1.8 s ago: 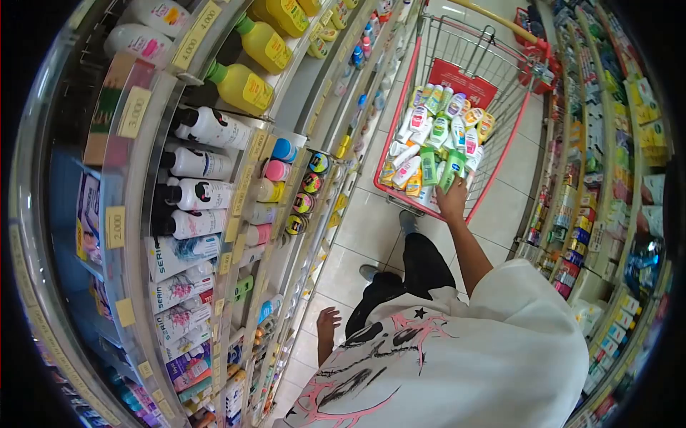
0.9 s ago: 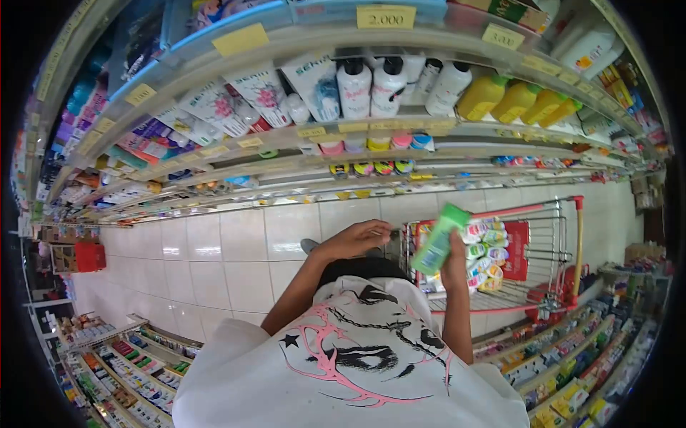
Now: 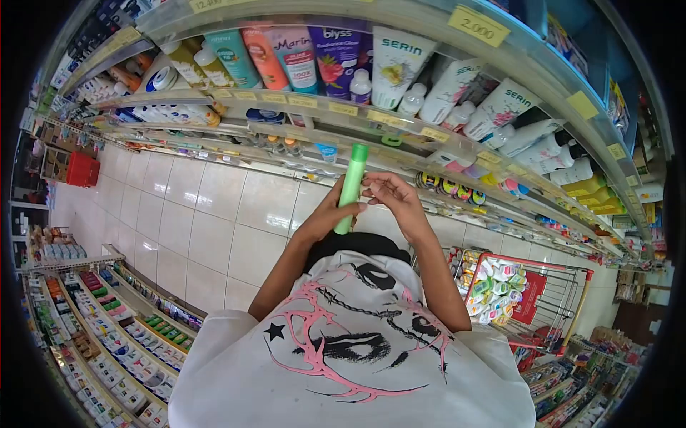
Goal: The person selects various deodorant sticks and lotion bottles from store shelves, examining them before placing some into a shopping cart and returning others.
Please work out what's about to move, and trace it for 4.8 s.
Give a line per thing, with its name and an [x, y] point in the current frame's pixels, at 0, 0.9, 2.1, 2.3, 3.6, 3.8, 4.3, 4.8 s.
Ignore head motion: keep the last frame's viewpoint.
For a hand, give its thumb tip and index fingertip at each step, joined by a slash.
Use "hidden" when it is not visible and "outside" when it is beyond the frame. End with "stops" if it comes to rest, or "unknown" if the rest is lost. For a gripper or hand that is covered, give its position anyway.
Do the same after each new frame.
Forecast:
green lotion bottle: [350, 189] [352, 136] [369, 134] stops
left hand: [364, 208]/[360, 179] [354, 145]/[356, 130] [369, 141]/[366, 117] [369, 141]/[366, 118] [367, 144]/[361, 135] stops
right hand: [372, 187]/[371, 169] [391, 187]/[395, 178] [394, 141]/[408, 129] [397, 143]/[412, 129] [398, 131]/[406, 121] stops

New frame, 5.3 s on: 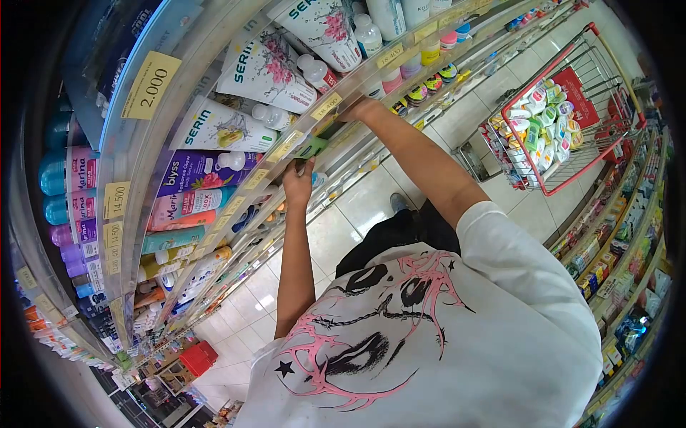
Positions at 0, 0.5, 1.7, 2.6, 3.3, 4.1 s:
green lotion bottle: [532, 137] [532, 137] [540, 130] [536, 151] [340, 146] [327, 137]
left hand: [313, 158]/[305, 157] [313, 158]/[305, 157] [315, 176]/[303, 169] [367, 176]/[361, 168] [307, 165]/[290, 161] [309, 159]/[291, 152]
right hand: [322, 115]/[322, 100] [325, 118]/[322, 107] [534, 136]/[543, 136] [544, 148]/[531, 144] [355, 143]/[335, 136] [335, 135]/[328, 121]

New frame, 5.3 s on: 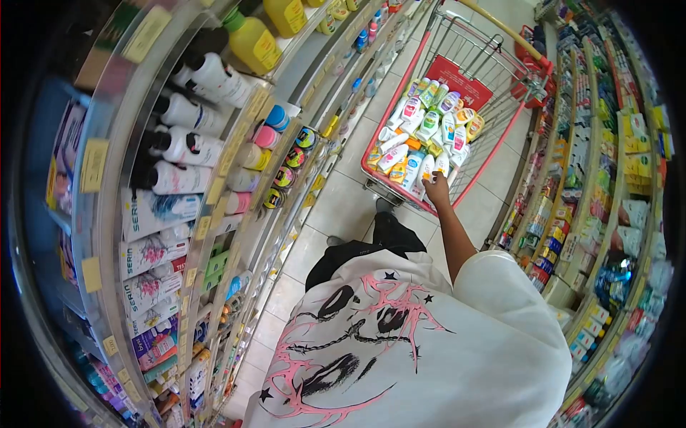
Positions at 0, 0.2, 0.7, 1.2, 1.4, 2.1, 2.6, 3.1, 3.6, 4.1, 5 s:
white bottle with pink label: [393, 157] [393, 157] [393, 157] [392, 150] [394, 144] [226, 216] [125, 259] hidden hidden hidden hidden
left hand: [306, 296]/[303, 292] [314, 290]/[312, 286] [341, 305]/[341, 303] [334, 294]/[332, 292] [319, 254]/[314, 250] [268, 228]/[270, 215] [223, 257]/[199, 228] [301, 219]/[286, 192] [287, 241]/[277, 221] [294, 243]/[285, 226] [317, 249]/[312, 233]
right hand: [423, 179]/[434, 171] [418, 164]/[431, 153] [394, 172]/[405, 144] [389, 158]/[399, 148] [395, 151]/[397, 141] [222, 154]/[213, 166] [133, 238]/[104, 194] unknown

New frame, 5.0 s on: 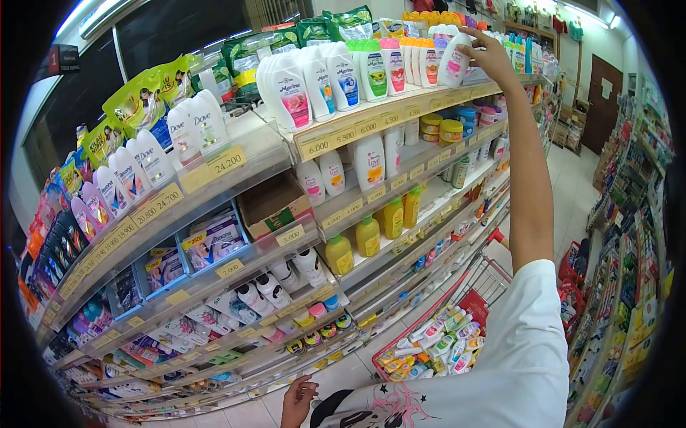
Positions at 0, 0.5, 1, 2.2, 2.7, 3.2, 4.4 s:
white bottle with pink label: [454, 61] [470, 90] [433, 320] [316, 185] [315, 184] [313, 183] [307, 174]
left hand: [309, 386]/[312, 378] [325, 384]/[324, 374] [336, 383]/[334, 373] [329, 398]/[325, 387] [329, 396]/[325, 386] [329, 397]/[324, 388] [367, 371]/[366, 360]
right hand: [459, 47]/[459, 32] [479, 64]/[472, 54] [435, 297]/[429, 295] [318, 176]/[312, 161] [311, 180]/[316, 157] [314, 184]/[318, 164] [423, 348]/[423, 342]

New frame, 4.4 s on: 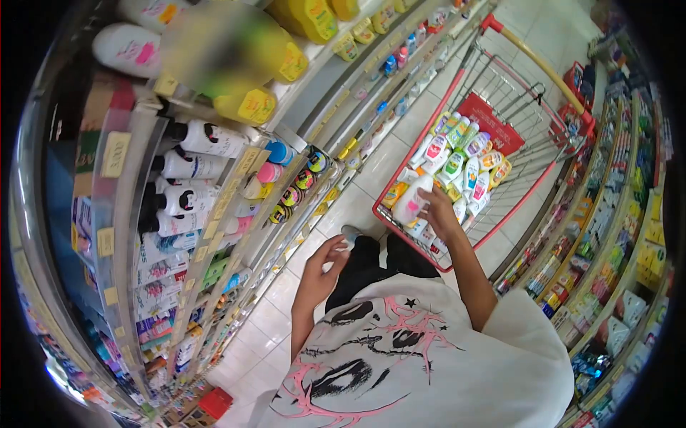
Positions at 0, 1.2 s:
white bottle with pink label: [413, 200] [40, 126]
left hand: [346, 255]/[342, 236] [301, 281]/[283, 263]

